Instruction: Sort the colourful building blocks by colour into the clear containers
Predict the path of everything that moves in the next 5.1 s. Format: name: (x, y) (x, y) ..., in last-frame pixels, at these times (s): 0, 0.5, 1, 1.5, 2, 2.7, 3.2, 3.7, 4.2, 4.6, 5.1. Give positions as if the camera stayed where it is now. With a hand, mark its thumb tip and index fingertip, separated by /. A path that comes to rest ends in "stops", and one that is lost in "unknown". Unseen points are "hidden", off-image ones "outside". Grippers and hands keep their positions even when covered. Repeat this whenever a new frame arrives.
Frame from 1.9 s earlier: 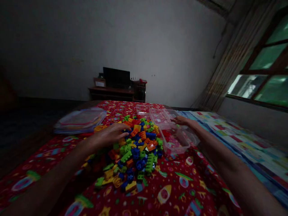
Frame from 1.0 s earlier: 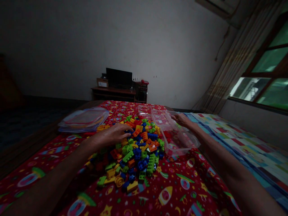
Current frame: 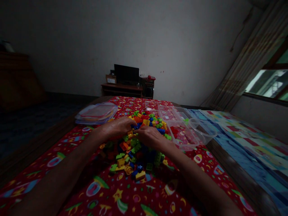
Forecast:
small green block: hidden hidden (143, 124) hidden hidden (186, 120) (186, 120) (186, 120) hidden hidden hidden
small green block: hidden hidden hidden hidden hidden hidden (150, 132) (164, 121) (180, 113) (187, 115) (187, 115)
left hand: (130, 128)/(137, 128) (132, 143)/(133, 143) (143, 127)/(144, 124) (143, 130)/(147, 120) (135, 132)/(139, 132) (137, 145)/(137, 143) (148, 133)/(144, 138) (138, 137)/(143, 136) (137, 144)/(144, 141) (141, 141)/(145, 135) (141, 133)/(144, 133)
right hand: (140, 136)/(136, 134) (148, 129)/(146, 127) (144, 128)/(142, 123) (157, 119)/(156, 120) (180, 108)/(181, 108) (154, 140)/(155, 143) (149, 138)/(146, 132) (163, 125)/(162, 119) (181, 114)/(180, 111) (192, 109)/(191, 106) (153, 135)/(148, 131)

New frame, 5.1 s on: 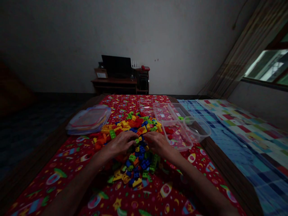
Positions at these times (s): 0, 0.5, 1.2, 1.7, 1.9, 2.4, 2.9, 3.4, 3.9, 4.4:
small yellow block: hidden hidden (142, 131) (166, 119) (166, 115) stops
small yellow block: hidden hidden hidden hidden hidden hidden hidden (142, 137) (164, 112) (161, 110)
left hand: (135, 141)/(139, 139) (133, 136)/(137, 136) (135, 136)/(138, 133) (134, 137)/(139, 134) (138, 141)/(137, 138) (136, 139)/(132, 140) (136, 147)/(136, 143) (139, 139)/(139, 140) (142, 155)/(147, 147) (139, 142)/(140, 139)
right hand: (147, 142)/(142, 138) (150, 137)/(145, 133) (142, 133)/(144, 130) (168, 116)/(169, 110) (164, 117)/(162, 115) (151, 135)/(150, 135) (149, 136)/(149, 136) (142, 141)/(141, 138) (165, 114)/(165, 110) (160, 132)/(159, 133)

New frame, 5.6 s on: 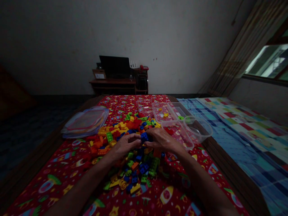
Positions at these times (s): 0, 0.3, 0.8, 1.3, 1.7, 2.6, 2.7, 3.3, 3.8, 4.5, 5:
blue block: (144, 137) (180, 113) (191, 129) (191, 129) (191, 129) hidden hidden hidden hidden hidden hidden
small green block: hidden hidden hidden hidden hidden (135, 134) (135, 134) (166, 114) (170, 112) (174, 110) hidden
long green block: hidden hidden hidden hidden hidden hidden hidden (132, 139) (135, 136) (142, 129) (169, 113)
left hand: (143, 141)/(142, 140) (141, 140)/(141, 140) (159, 179)/(163, 172) (145, 155)/(149, 152) (132, 138)/(134, 138) (138, 137)/(135, 140) (139, 138)/(136, 141) (135, 136)/(135, 136) (135, 140)/(136, 135) (135, 134)/(136, 133) (138, 143)/(141, 142)
right hand: (147, 142)/(148, 141) (179, 118)/(180, 116) (192, 116)/(192, 114) (162, 129)/(158, 126) (155, 137)/(149, 131) (142, 141)/(137, 135) (140, 142)/(137, 135) (166, 117)/(163, 111) (171, 112)/(168, 108) (150, 134)/(150, 132) (176, 116)/(174, 115)

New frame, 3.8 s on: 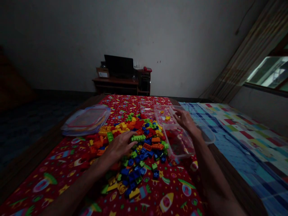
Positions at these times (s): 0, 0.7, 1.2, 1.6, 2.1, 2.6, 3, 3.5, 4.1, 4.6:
long green block: (138, 138) (147, 132) (174, 117) (182, 118) stops
left hand: (136, 142)/(137, 136) (137, 136)/(138, 135) (140, 145)/(142, 145) (131, 140)/(133, 139) (135, 148)/(134, 145) (139, 139)/(137, 136) (136, 136)/(134, 142) (141, 144)/(141, 147) (152, 166)/(155, 164) (139, 146)/(142, 145)
right hand: (174, 116)/(171, 111) (153, 137)/(152, 135) (179, 120)/(177, 119) (183, 113)/(183, 112) (155, 142)/(154, 144) (143, 146)/(138, 141) (148, 139)/(151, 139) (183, 113)/(184, 111) (161, 136)/(159, 136) (158, 141)/(154, 137)

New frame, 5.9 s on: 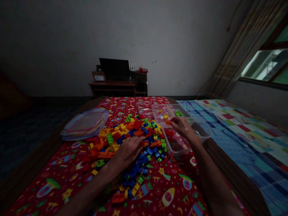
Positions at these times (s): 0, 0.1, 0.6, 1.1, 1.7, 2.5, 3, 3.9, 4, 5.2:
small orange block: (168, 122) (165, 121) (146, 110) (143, 110) (143, 110) (143, 110) (143, 110) hidden hidden hidden
orange block: hidden hidden hidden (140, 138) (149, 129) (146, 110) (146, 110) hidden hidden hidden
left hand: (141, 147)/(145, 139) (141, 147)/(146, 139) (138, 143)/(142, 135) (139, 139)/(139, 131) (134, 139)/(136, 139) (130, 138)/(130, 133) (129, 137)/(128, 139) (127, 133)/(127, 136) (122, 130)/(123, 131) (131, 137)/(135, 134)
right hand: (172, 123)/(169, 124) (168, 121)/(166, 123) (151, 111)/(151, 114) (147, 143)/(144, 142) (153, 129)/(154, 131) (146, 128)/(146, 129) (143, 140)/(142, 140) (154, 105)/(154, 109) (150, 115)/(151, 120) (142, 145)/(137, 139)

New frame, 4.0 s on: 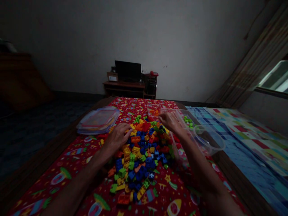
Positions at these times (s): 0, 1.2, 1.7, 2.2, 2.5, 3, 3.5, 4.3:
small yellow block: hidden hidden (148, 144) (161, 132) (175, 123) (180, 125) stops
yellow block: hidden hidden hidden hidden hidden (151, 148) (149, 142) (148, 141)
left hand: (132, 130)/(133, 131) (141, 138)/(145, 135) (137, 137)/(140, 137) (143, 160)/(146, 151) (148, 155)/(150, 150) (147, 148)/(148, 146) (146, 143)/(145, 143) (146, 142)/(144, 143)
right hand: (161, 118)/(161, 123) (150, 147)/(145, 141) (150, 147)/(147, 145) (160, 132)/(161, 131) (177, 122)/(178, 116) (157, 141)/(158, 142) (156, 140)/(154, 136) (150, 145)/(147, 143)

